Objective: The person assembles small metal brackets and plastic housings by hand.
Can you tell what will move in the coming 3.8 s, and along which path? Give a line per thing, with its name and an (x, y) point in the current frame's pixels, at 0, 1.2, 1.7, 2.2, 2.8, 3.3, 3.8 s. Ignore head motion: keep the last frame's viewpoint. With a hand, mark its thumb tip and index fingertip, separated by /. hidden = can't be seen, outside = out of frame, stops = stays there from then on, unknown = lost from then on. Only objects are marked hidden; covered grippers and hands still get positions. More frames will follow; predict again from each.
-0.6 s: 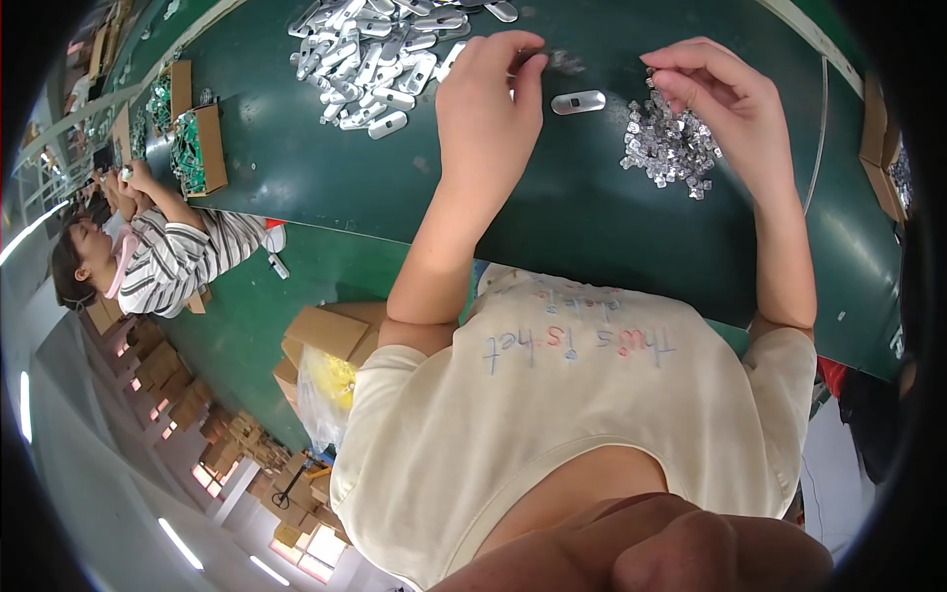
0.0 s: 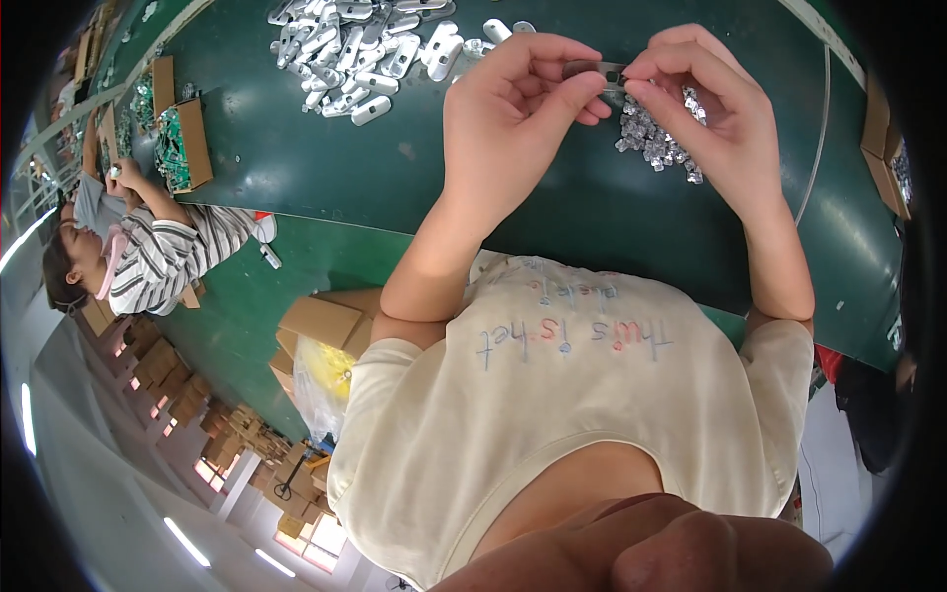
silver oval plate: (596, 71) (625, 71) (619, 67) (583, 62) hidden hidden (654, 111)
pale green plastic housing with wires: hidden hidden hidden (715, 57) (686, 130) (687, 136) (686, 146)
small metal bracket: (620, 77) hidden hidden (592, 62) hidden hidden hidden
left hand: (594, 80)/(588, 54) (616, 89)/(615, 56) (613, 87)/(608, 50) (586, 84)/(576, 41) (636, 136)/(637, 79) (641, 153)/(645, 91) (636, 142)/(638, 89)

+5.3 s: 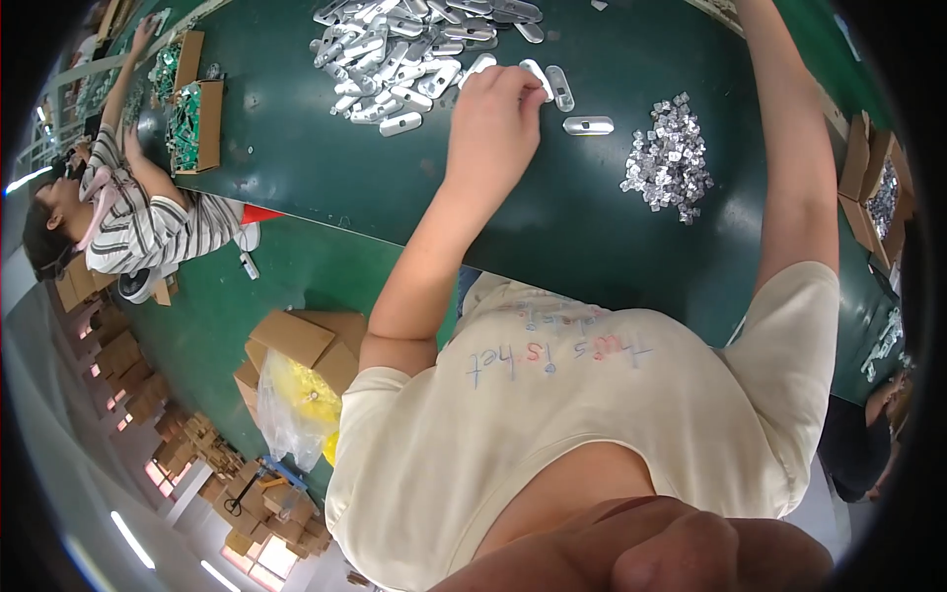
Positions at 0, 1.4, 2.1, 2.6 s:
silver oval plate: (536, 80) (594, 76) (635, 110) (622, 98)
left hand: (537, 93)/(531, 81) (572, 74)/(583, 58) (618, 113)/(621, 85) (615, 115)/(614, 82)
right hand: outside (676, 109)/(652, 83) (652, 129)/(660, 96) (656, 107)/(651, 78)

